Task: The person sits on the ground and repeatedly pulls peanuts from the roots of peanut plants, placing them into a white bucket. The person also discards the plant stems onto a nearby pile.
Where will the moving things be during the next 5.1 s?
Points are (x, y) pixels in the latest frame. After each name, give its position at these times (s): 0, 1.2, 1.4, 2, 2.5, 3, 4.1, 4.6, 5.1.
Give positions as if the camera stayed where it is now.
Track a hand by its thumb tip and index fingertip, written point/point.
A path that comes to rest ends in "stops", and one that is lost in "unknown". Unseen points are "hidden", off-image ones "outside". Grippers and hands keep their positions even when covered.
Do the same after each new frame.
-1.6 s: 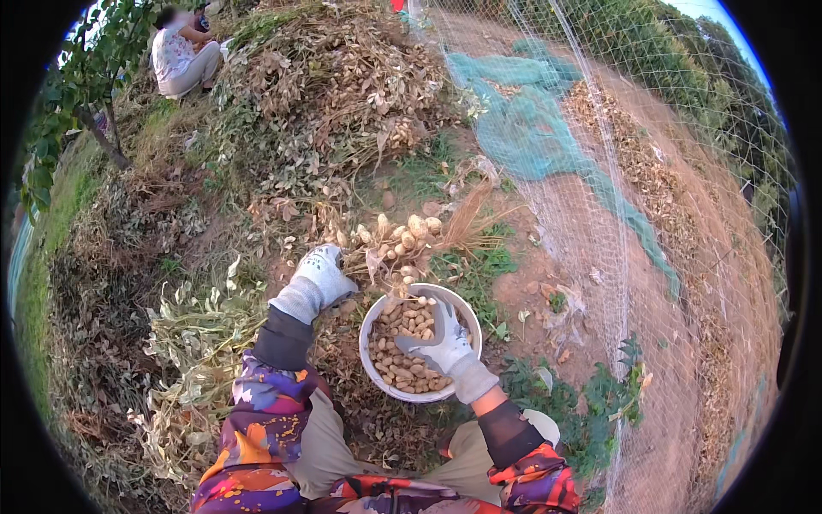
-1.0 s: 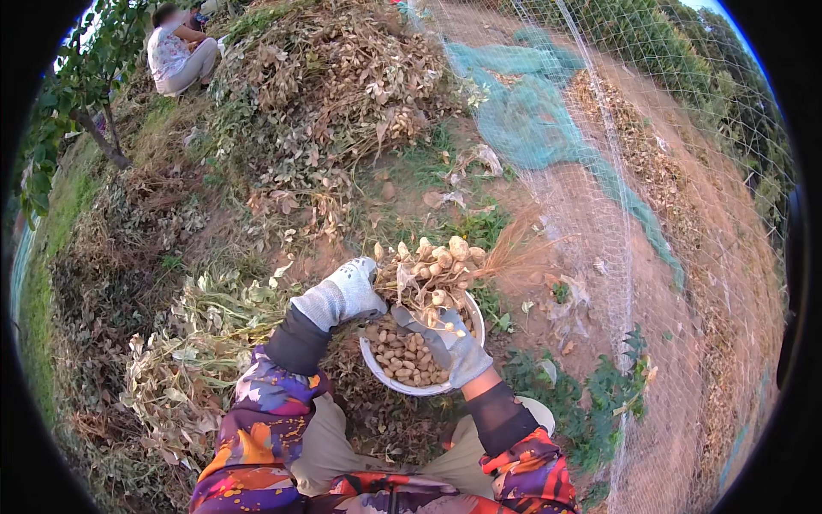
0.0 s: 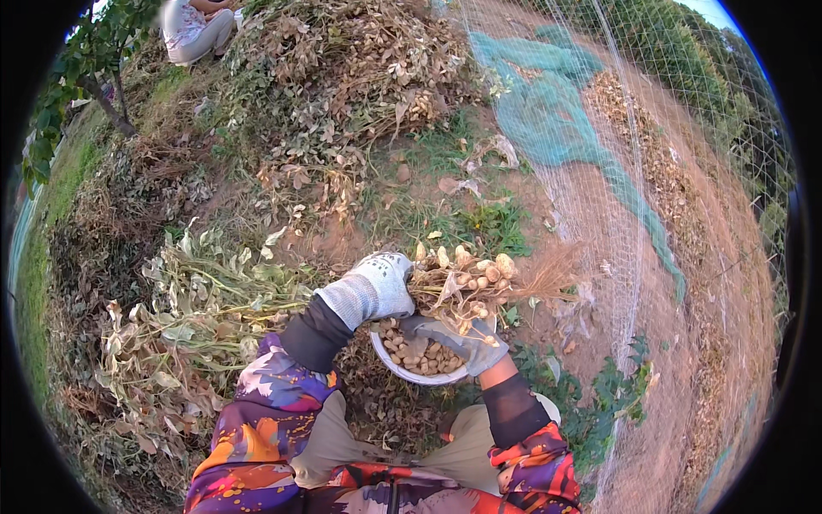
uprooted peanut plant bunch: (430, 285) (432, 285) (415, 268) (420, 257) (388, 219) (388, 223) (378, 229) (390, 231) (397, 242)
translucent plastic film scrap: hidden hidden hidden (432, 322) (433, 313) (441, 325) (448, 331) (448, 358) hidden
left hand: (410, 312)/(405, 282) (409, 314)/(398, 287) (398, 297)/(386, 277) (399, 283)/(383, 259) (382, 255)/(370, 234) (380, 256)/(366, 233) (369, 262)/(350, 244) (375, 264)/(365, 241) (388, 273)/(393, 262)
right hand: (429, 315)/(419, 303) (454, 316)/(455, 300) (443, 305)/(453, 276) (428, 353)/(425, 335) (431, 336)/(446, 289) (462, 319)/(451, 293) (468, 341)/(465, 315) (458, 356)/(447, 342) (390, 318)/(401, 275)

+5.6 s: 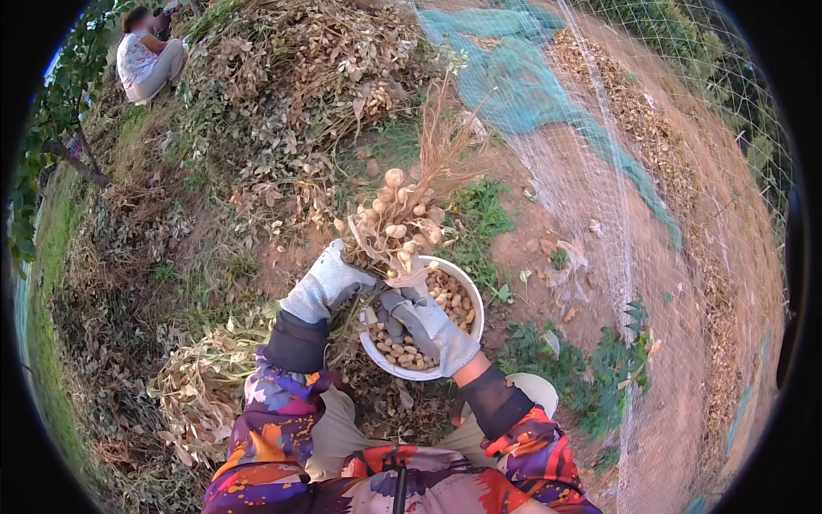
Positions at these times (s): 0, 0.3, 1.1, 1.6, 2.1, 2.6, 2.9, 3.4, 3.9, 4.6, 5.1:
uprooted peanut plant bunch: (372, 251) (368, 243) (341, 214) (313, 227) (308, 229) (323, 232) (319, 232) (319, 230) (331, 226) (345, 220) (324, 223)
left hand: (377, 280)/(376, 252) (385, 279)/(390, 247) (332, 254)/(325, 240) (333, 270)/(336, 273) (323, 257)/(320, 281) (338, 256)/(334, 279) (334, 265)/(333, 280) (342, 267)/(340, 276) (342, 251)/(331, 268) (342, 261)/(340, 264) (328, 245)/(324, 238)
right hand: (392, 308)/(382, 298) (395, 291)/(393, 294) (384, 350)/(375, 326) (362, 328)/(351, 296) (342, 331)/(338, 313) (344, 331)/(343, 320) (343, 342)/(337, 319) (348, 331)/(342, 313) (353, 333)/(358, 311) (362, 316)/(361, 318) (347, 355)/(350, 344)

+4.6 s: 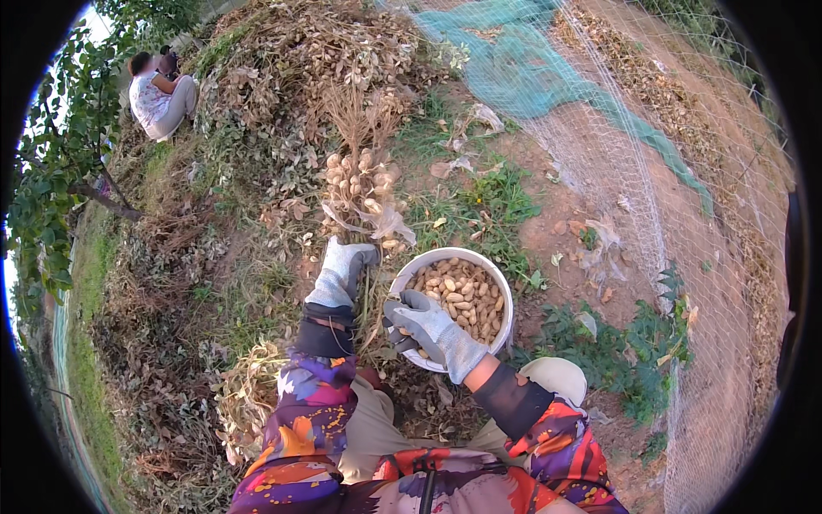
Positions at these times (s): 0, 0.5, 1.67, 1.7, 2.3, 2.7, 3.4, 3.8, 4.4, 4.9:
uprooted peanut plant bunch: (355, 221) (337, 228) (321, 213) (320, 212) (295, 220) (264, 227) (267, 229) (287, 220) (275, 222) (256, 227)
left hand: (356, 261)/(355, 264) (343, 248)/(339, 242) (346, 236)/(345, 235) (346, 235)/(345, 235) (303, 243)/(310, 241) (294, 240)/(302, 237) (287, 250)/(301, 241) (292, 246)/(303, 240) (292, 247)/(293, 247) (273, 248)/(274, 249)
right hand: (376, 309)/(378, 312) (367, 349)/(369, 339) (399, 361)/(416, 355) (416, 341)/(434, 335) (354, 390)/(361, 382) (415, 326)/(412, 307) (335, 351)/(330, 316) (342, 347)/(343, 328) (338, 341)/(337, 323) (361, 417)/(356, 406)

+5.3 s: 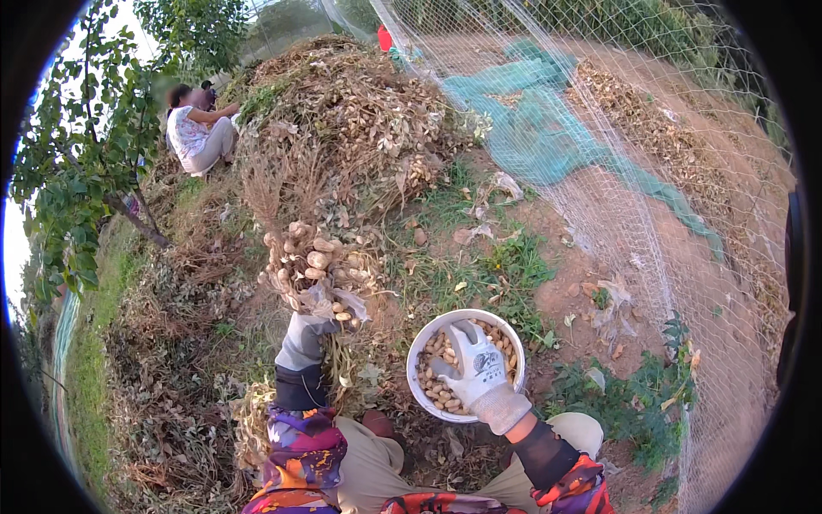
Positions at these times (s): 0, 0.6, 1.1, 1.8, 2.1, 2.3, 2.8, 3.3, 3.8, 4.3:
uprooted peanut plant bunch: (315, 293) (379, 357) (424, 409) (444, 386) (444, 377) (440, 372) (410, 344) (431, 373) (436, 389) (417, 412)
left hand: (334, 323)/(340, 296) (386, 374)/(401, 339) (398, 423)/(424, 386) (421, 405)/(417, 382) (431, 398)/(419, 379) (419, 391)/(414, 378) (399, 375)/(413, 361) (420, 399)/(427, 373) (415, 412)/(407, 394) (389, 417)/(393, 398)
right hand: (440, 366)/(451, 326) (451, 382)/(440, 320) (484, 398)/(447, 379) (473, 376)/(455, 362) (469, 369)/(452, 354) (471, 369)/(456, 352) (459, 329)/(442, 323) (479, 343)/(459, 343) (477, 313)/(476, 317) (468, 340)/(467, 319)

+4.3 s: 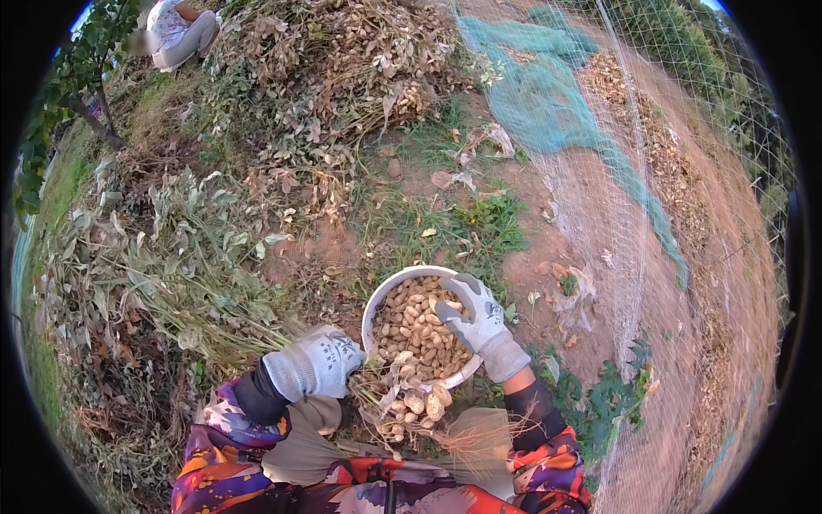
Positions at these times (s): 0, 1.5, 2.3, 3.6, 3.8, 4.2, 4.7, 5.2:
uprooted peanut plant bunch: (375, 383) (376, 375) (389, 355) (379, 287) (385, 287) (399, 286) (408, 297) (424, 300)
left hand: (344, 386)/(349, 363) (344, 382)/(345, 357) (382, 375)/(394, 343) (385, 320)/(394, 293) (392, 326)/(401, 296) (393, 326)/(387, 300) (404, 331)/(400, 306) (411, 332)/(408, 310)
right hand: (444, 310)/(446, 285) (475, 288)/(472, 293) (462, 335)/(432, 338) (397, 340)/(404, 297) (403, 334)/(405, 301) (409, 341)/(414, 316) (413, 360)/(406, 341) (418, 373)/(407, 342)

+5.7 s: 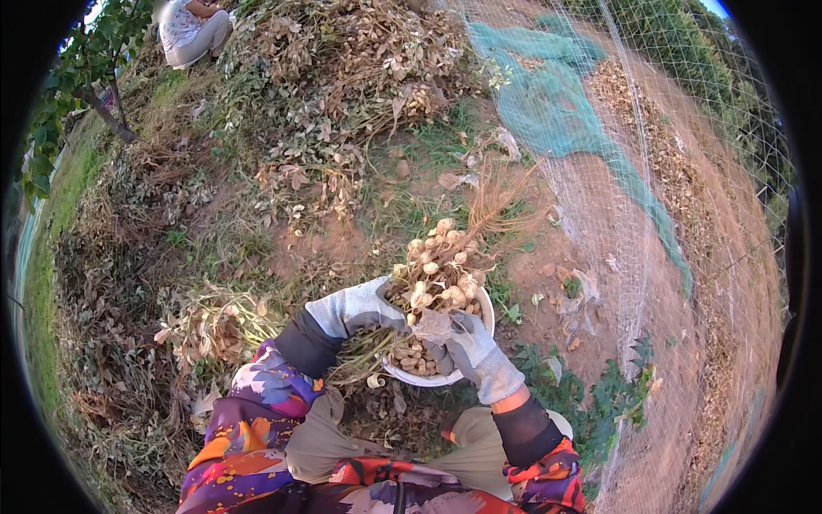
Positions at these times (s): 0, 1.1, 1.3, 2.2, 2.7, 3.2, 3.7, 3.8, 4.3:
uprooted peanut plant bunch: (417, 285) (398, 252) (397, 245) (409, 259) (406, 256) (392, 271) (370, 303) (373, 314) (370, 296)
left hand: (411, 324)/(426, 297) (403, 282)/(379, 260) (394, 282)/(388, 254) (419, 295)/(425, 274) (412, 302)/(418, 283) (408, 316)/(418, 287) (373, 303)/(409, 283) (375, 314)/(410, 297) (379, 340)/(404, 287)
right hand: (435, 335)/(426, 327) (392, 389)/(394, 373) (422, 342)/(444, 307) (389, 363)/(392, 351) (367, 409)/(360, 388) (408, 335)/(425, 320) (419, 353)/(398, 354) (408, 363)/(398, 341) (439, 334)/(460, 288)

